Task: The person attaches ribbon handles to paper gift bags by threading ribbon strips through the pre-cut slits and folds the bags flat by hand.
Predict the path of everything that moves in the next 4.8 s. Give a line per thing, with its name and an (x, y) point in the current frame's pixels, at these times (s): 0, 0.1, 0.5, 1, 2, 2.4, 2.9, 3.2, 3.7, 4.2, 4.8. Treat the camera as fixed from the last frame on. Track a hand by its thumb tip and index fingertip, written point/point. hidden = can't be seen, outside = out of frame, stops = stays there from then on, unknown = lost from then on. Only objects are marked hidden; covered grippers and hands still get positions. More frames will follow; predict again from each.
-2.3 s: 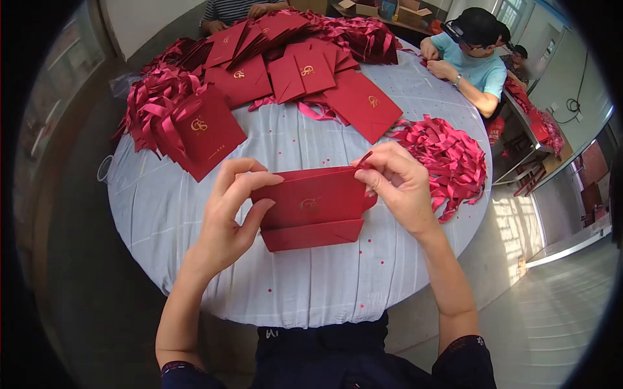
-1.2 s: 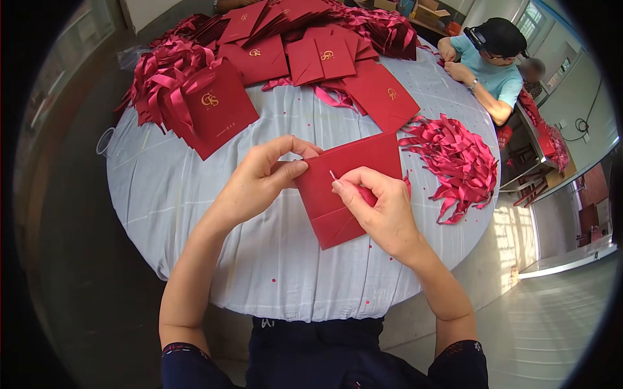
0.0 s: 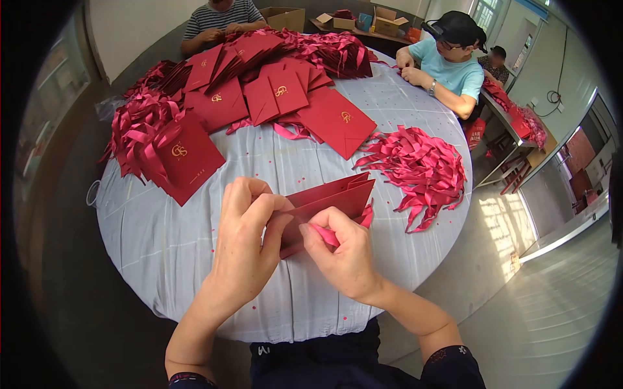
red paper gift bag with gold logo: (321, 206) (325, 207) (339, 210) (344, 211) (345, 204) (344, 199) (307, 234) (308, 234) (306, 233) (339, 210) (306, 198)
pink satin ribbon: (331, 236) (329, 238) (338, 240) (329, 246) (333, 239) (333, 234) (326, 264) (329, 273) (318, 269) (321, 222) (284, 208)
left hand: (280, 219)/(281, 210) (283, 218)/(285, 212) (287, 222)/(293, 218) (294, 221)/(296, 217) (294, 222)/(299, 217) (297, 224)/(303, 216) (288, 221)/(291, 211) (292, 222)/(293, 216) (293, 222)/(291, 216) (300, 228)/(300, 222) (274, 209)/(264, 206)
right hand: (303, 227)/(313, 231) (303, 229)/(313, 233) (308, 231)/(308, 235) (308, 229)/(312, 232) (310, 223)/(308, 230) (312, 224)/(318, 212) (316, 216)/(321, 206) (314, 205)/(319, 208) (310, 201)/(312, 199) (287, 121)/(290, 131) (305, 220)/(316, 210)

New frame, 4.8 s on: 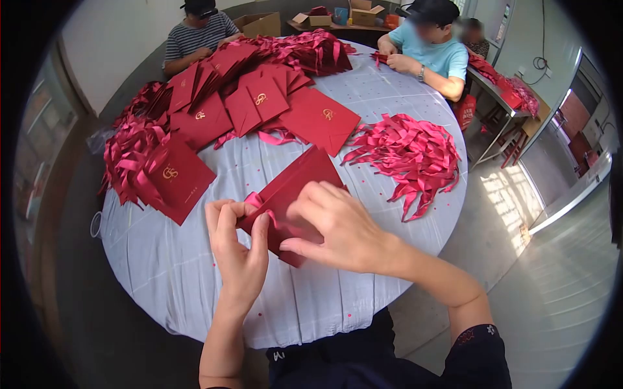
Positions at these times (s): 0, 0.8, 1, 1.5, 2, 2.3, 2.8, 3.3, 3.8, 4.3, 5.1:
red paper gift bag with gold logo: (290, 202) (301, 235) (303, 234) (307, 226) (320, 221) (322, 223) (328, 224) (339, 224) (350, 220) (351, 228) (358, 231)
pink satin ribbon: (270, 215) (309, 208) (316, 201) (328, 201) (341, 238) (344, 236) (330, 230) (338, 233) (345, 245) (348, 243) (369, 234)
left hand: (261, 218)/(250, 215) (259, 215)/(251, 211) (266, 202)/(263, 197) (281, 194)/(285, 190) (309, 192)/(310, 185) (318, 197)/(317, 187) (316, 198)/(321, 189) (330, 204)/(334, 195) (338, 213)/(347, 202) (340, 216)/(351, 198) (349, 225)/(353, 217)
right hand: (290, 225)/(299, 213) (366, 202)/(368, 198) (360, 193)/(358, 186) (372, 171)/(360, 167) (349, 203)/(339, 201) (343, 206)/(339, 200) (340, 206)/(346, 201) (347, 208)/(357, 209) (349, 212)/(359, 213) (356, 208)/(363, 199) (353, 213)/(350, 211)

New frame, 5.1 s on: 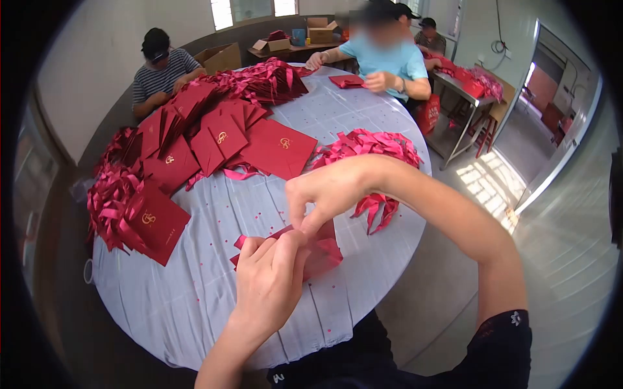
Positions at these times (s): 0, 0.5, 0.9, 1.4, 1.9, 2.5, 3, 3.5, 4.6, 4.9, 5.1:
red paper gift bag with gold logo: (310, 253) (314, 254) (319, 250) (321, 253) (313, 268) (296, 294) (294, 306) (291, 305) stops
pink satin ribbon: (326, 253) (324, 255) (318, 200) (311, 203) (307, 195) (277, 268) (276, 275) (276, 272) (261, 281) stops
left hand: (302, 249)/(301, 241) (306, 254)/(308, 248) (307, 256)/(308, 247) (314, 252)/(308, 249) (295, 247)/(292, 237) (242, 262)/(262, 268) (250, 262)/(247, 272) (253, 265)/(243, 269) (311, 324)/(301, 283) stops
right hand: (306, 236)/(306, 235) (299, 228)/(303, 230) (312, 133)/(294, 146) (302, 222)/(296, 230) (293, 208)/(292, 212) (279, 230)/(282, 240) (280, 250)/(287, 252) (288, 246)/(292, 236) (240, 269)/(249, 262) stops

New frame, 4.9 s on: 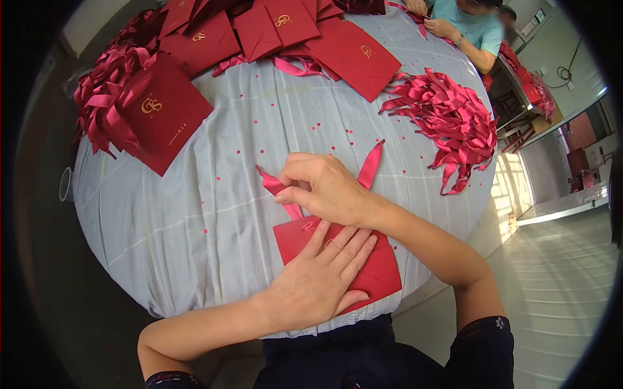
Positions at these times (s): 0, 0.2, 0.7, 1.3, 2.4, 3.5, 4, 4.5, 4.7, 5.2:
red paper gift bag with gold logo: (336, 265) (336, 265) (336, 265) (336, 265) (336, 265) (341, 258) (358, 262) (361, 263) (357, 239) (372, 115)
pink satin ribbon: (310, 224) (307, 223) (305, 222) (331, 219) (327, 216) (342, 214) (341, 219) (346, 218) (343, 196) (371, 61)
left hand: (369, 295)/(371, 236) (368, 296)/(372, 237) (370, 296)/(372, 239) (370, 295)/(372, 238) (298, 211)/(301, 169) (313, 216)/(309, 210) (330, 226)/(329, 219) (334, 219)/(332, 212) (313, 196)/(307, 195) (239, 108)/(249, 99)
right hand: (281, 196)/(292, 187) (281, 196)/(291, 187) (280, 179)/(290, 174) (347, 129)/(362, 131) (331, 150)/(341, 135) (334, 157)/(335, 153) (295, 191)/(310, 204) (298, 186)/(304, 184) (342, 118)/(340, 113) (390, 170)/(383, 129)

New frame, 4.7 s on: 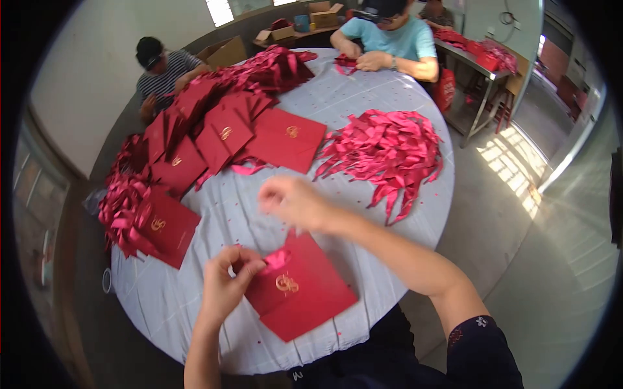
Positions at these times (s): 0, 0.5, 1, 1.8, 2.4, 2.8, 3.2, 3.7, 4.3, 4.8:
red paper gift bag with gold logo: (297, 286) (235, 215) (275, 251) (253, 266) (249, 238) (270, 242) (267, 240) (246, 239) (216, 250) (217, 256)
pink satin ribbon: (276, 259) (215, 192) (237, 217) (294, 195) (303, 192) (282, 193) (270, 190) (238, 188) (215, 201) (214, 205)
pink satin ribbon: hidden hidden hidden hidden hidden hidden hidden (222, 176) (255, 300) (250, 292)
left hand: (258, 263)/(253, 264) (187, 229)/(193, 221) (226, 261)/(221, 243) (230, 260)/(226, 253) (228, 258)/(223, 253) (223, 251)/(223, 246) (223, 250)/(223, 245) (208, 247)/(207, 242) (201, 244)/(208, 234) (204, 245)/(212, 234)
right hand: (263, 206)/(264, 201) (271, 238)/(258, 214) (288, 290)/(269, 266) (265, 260)/(247, 228) (271, 249)/(266, 238) (330, 181)/(323, 170) (394, 149)/(395, 143) (234, 175)/(230, 175) (234, 241)/(236, 239) (233, 243)/(235, 240)

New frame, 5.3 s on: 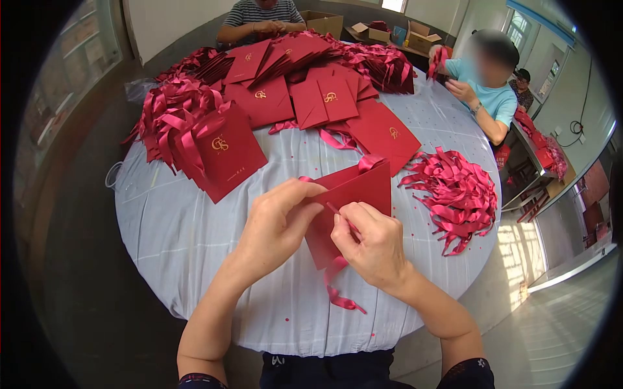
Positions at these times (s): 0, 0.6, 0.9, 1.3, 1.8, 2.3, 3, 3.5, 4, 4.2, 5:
red paper gift bag with gold logo: (346, 199) (358, 202) (358, 200) (361, 202) (357, 205) (351, 232) (369, 222) (372, 217) (362, 199) (360, 205) (341, 238)
pink satin ribbon: (369, 162) (385, 165) (388, 159) (387, 159) (397, 164) (322, 191) (321, 197) (320, 199) (386, 164) (385, 164) (358, 181)
pink satin ribbon: (335, 267) (333, 279) (345, 276) (344, 276) (353, 260) (368, 256) (366, 247) (351, 231) (340, 223) (351, 230) (381, 216)
left hand: (313, 207)/(320, 195) (325, 219)/(338, 201) (327, 219)/(339, 199) (330, 221)/(343, 203) (326, 223)/(342, 203) (334, 225)/(334, 211) (340, 229)/(353, 211) (335, 230)/(351, 216) (324, 213)/(333, 199) (323, 212)/(329, 198) (305, 200)/(307, 197)
right hand: (342, 218)/(344, 217) (340, 224)/(347, 229) (352, 224)/(353, 235) (354, 224)/(361, 240) (352, 218)/(371, 189) (351, 203)/(358, 211) (334, 165)/(332, 172) (319, 110)/(317, 114) (342, 238)/(347, 239) (358, 250)/(350, 247) (410, 219)/(390, 222)

